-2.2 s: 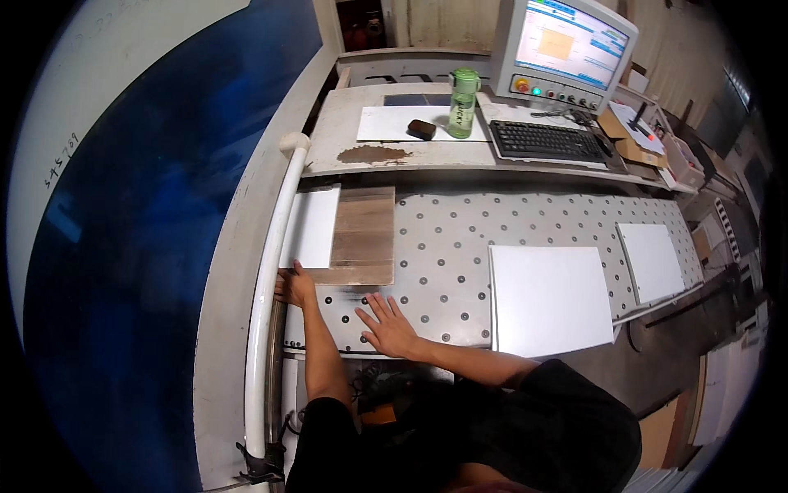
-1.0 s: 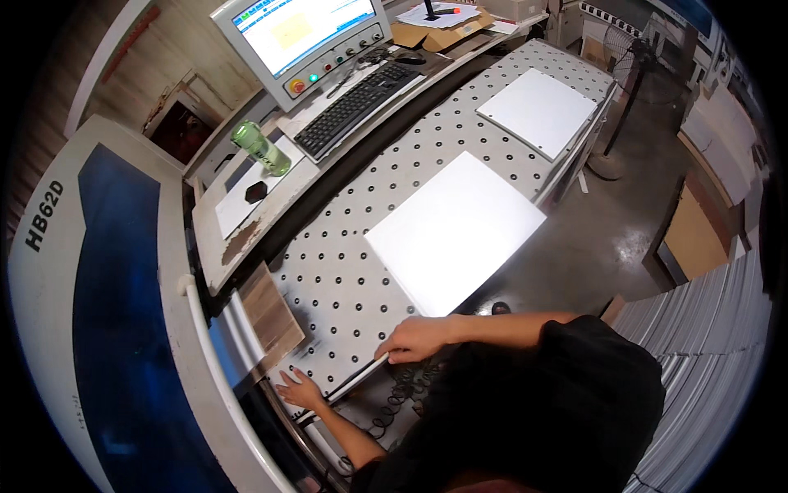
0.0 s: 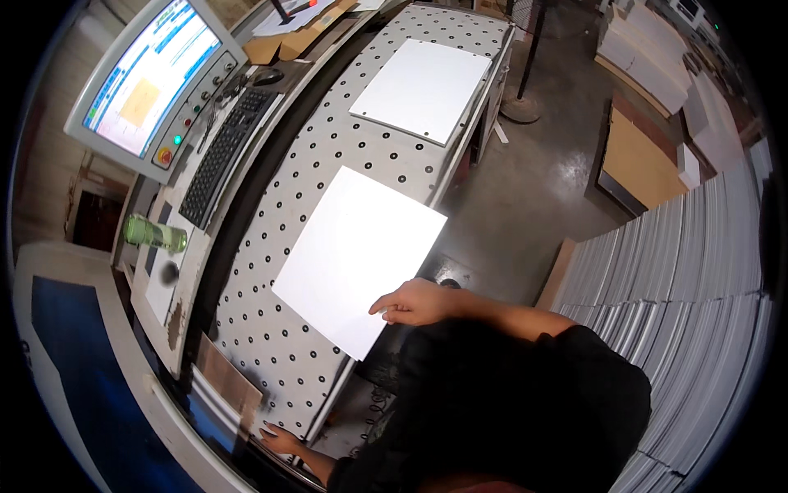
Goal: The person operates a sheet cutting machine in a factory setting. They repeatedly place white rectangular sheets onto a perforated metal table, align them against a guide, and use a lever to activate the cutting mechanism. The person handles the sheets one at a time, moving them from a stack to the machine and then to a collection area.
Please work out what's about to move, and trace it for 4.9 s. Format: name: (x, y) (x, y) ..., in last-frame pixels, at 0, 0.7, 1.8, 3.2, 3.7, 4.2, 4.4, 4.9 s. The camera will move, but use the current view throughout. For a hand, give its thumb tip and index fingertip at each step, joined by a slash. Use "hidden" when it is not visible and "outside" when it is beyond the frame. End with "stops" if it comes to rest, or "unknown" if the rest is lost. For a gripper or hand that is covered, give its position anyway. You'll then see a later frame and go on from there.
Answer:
left hand: (266, 423)/(258, 431) (265, 419)/(257, 425) (267, 415)/(258, 424) (508, 137)/(504, 141) (552, 116)/(546, 121) (584, 113)/(581, 116) (607, 108)/(604, 111) (612, 115)/(609, 118)
right hand: (390, 319)/(375, 312) (393, 369)/(382, 359) (419, 353)/(408, 339) (588, 254)/(582, 257) (595, 202)/(590, 208) (624, 208)/(618, 207) (607, 206)/(600, 208) (602, 199)/(597, 198)

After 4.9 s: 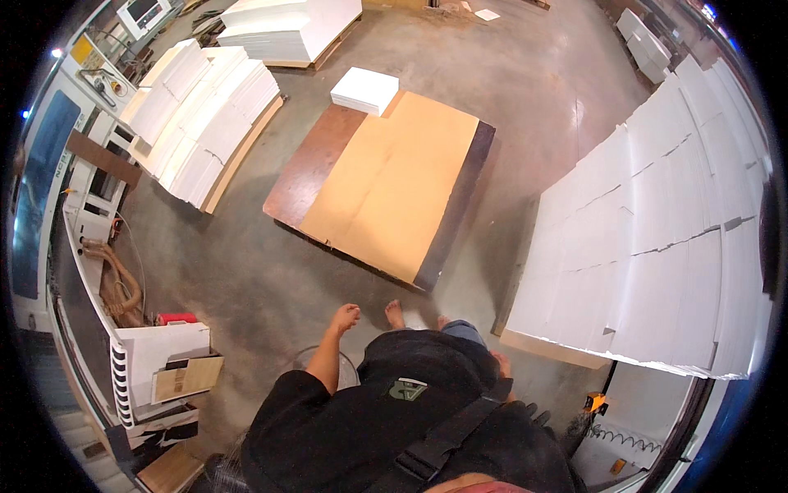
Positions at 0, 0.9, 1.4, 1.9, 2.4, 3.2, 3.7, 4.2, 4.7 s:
left hand: (359, 308)/(359, 307) (340, 311)/(340, 310) (340, 301)/(342, 299) (364, 305)/(365, 305) (368, 295)/(367, 294) (456, 334)/(448, 337) (511, 343)/(504, 343) (543, 350)/(536, 349) (605, 369)/(601, 369)
right hand: (497, 354)/(489, 351) (472, 334)/(472, 336) (466, 335)/(464, 336) (474, 348)/(472, 344) (485, 354)/(481, 353) (486, 410)/(480, 408) (507, 428)/(501, 425) (506, 425)/(503, 423) (551, 450)/(550, 445)

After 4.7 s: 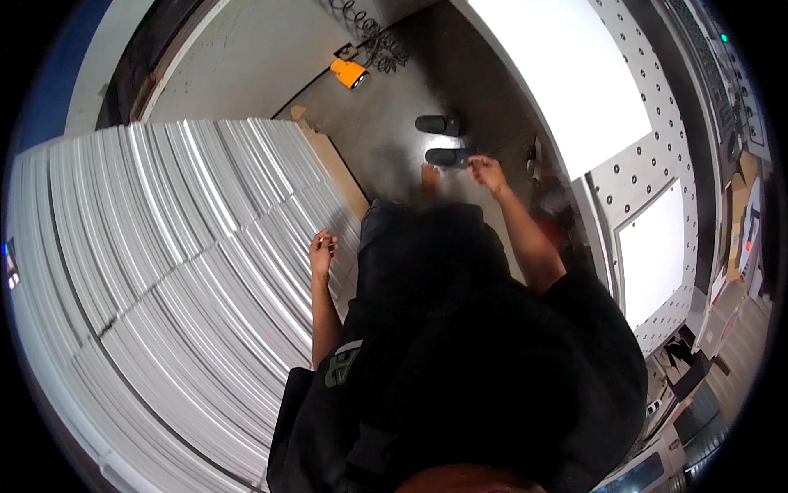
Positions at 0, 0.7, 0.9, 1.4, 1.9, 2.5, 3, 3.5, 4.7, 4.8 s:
left hand: (326, 234)/(330, 231) (299, 50)/(297, 44) outside outside outside outside outside outside outside outside
right hand: (474, 161)/(466, 161) (457, 125)/(454, 128) (429, 65)/(429, 64) outside outside outside outside outside outside outside

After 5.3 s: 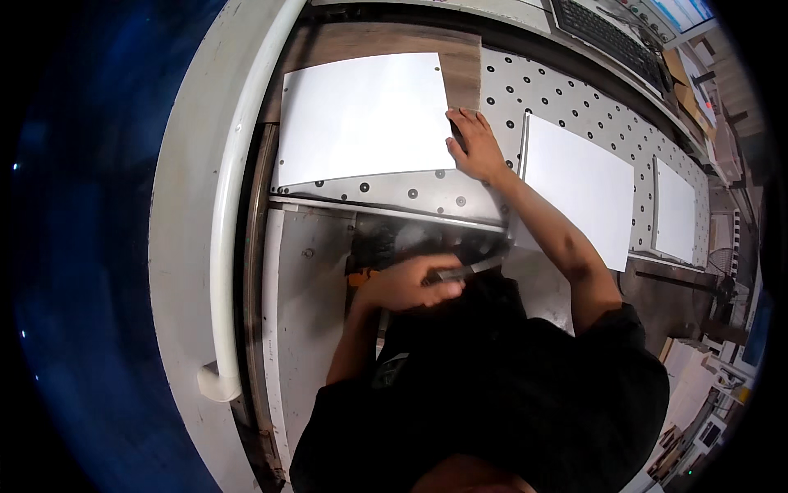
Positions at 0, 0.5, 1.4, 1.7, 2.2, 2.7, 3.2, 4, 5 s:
white rectangular panel: (364, 117) (367, 118) (361, 116) (365, 119) (568, 143) (659, 227) (663, 213) (674, 213) (674, 213)
black air blow gun with coiled hose: (446, 275) (195, 361) hidden hidden hidden hidden hidden hidden hidden
left hand: (456, 281)/(455, 281) (186, 341)/(177, 329) (290, 156)/(267, 153) (275, 151)/(260, 153) (490, 150)/(468, 131) (610, 227)/(609, 209) (579, 199)/(573, 183) (385, 130)/(345, 113) (404, 152)/(389, 135)
right hand: (454, 141)/(451, 114) (452, 135)/(450, 114) (426, 167)/(435, 139) (438, 151)/(442, 126) (602, 205)/(592, 190) (659, 256)/(659, 250) (662, 244)/(665, 261) (611, 208)/(626, 202) (606, 206)/(621, 203)

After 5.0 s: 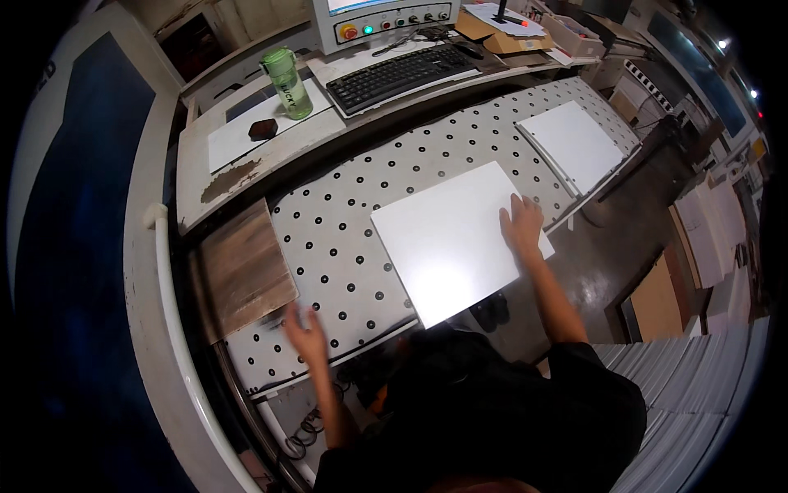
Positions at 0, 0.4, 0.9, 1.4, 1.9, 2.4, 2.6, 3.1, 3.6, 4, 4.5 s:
white rectangular panel: (458, 240) (434, 254) (305, 279) (232, 283) (205, 281) (200, 283) (200, 283) (199, 275) (200, 278) (203, 279) (206, 291)
left hand: (314, 310)/(296, 303) (385, 305)/(373, 292) (263, 328)/(240, 328) (263, 314)/(237, 340) (233, 313)/(210, 335) (224, 323)/(207, 340) (223, 324)/(208, 335) (223, 324)/(205, 339) (226, 325)/(206, 343) (224, 322)/(209, 334) (218, 309)/(202, 331)
right hand: (504, 212)/(515, 195) (481, 220)/(493, 202) (364, 273)/(358, 252) (292, 314)/(279, 286) (256, 305)/(243, 281) (248, 315)/(235, 287) (247, 321)/(236, 290) (244, 316)/(234, 290) (245, 317)/(235, 290) (242, 316)/(234, 289) (408, 373)/(408, 376)

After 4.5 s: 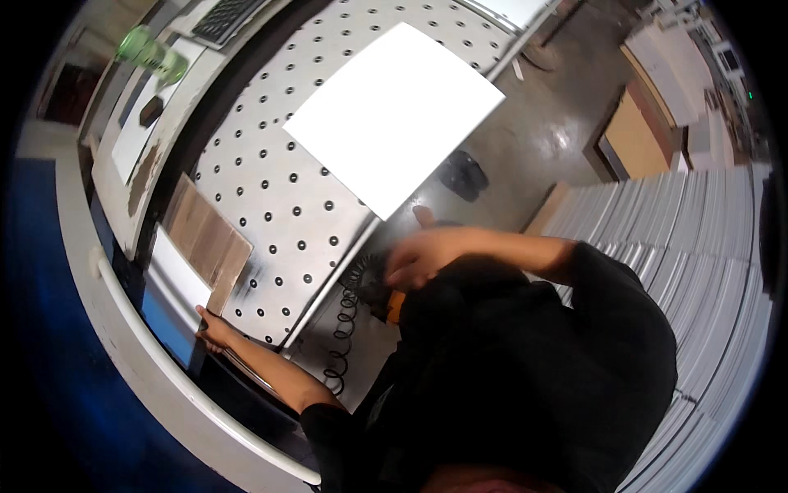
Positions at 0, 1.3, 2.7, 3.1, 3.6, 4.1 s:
white rectangular panel: (175, 293) (218, 278) hidden hidden hidden hidden
left hand: (199, 302)/(199, 332) (461, 232)/(457, 231) outside outside outside outside
right hand: (395, 278)/(398, 281) (587, 201)/(581, 200) outside outside outside outside

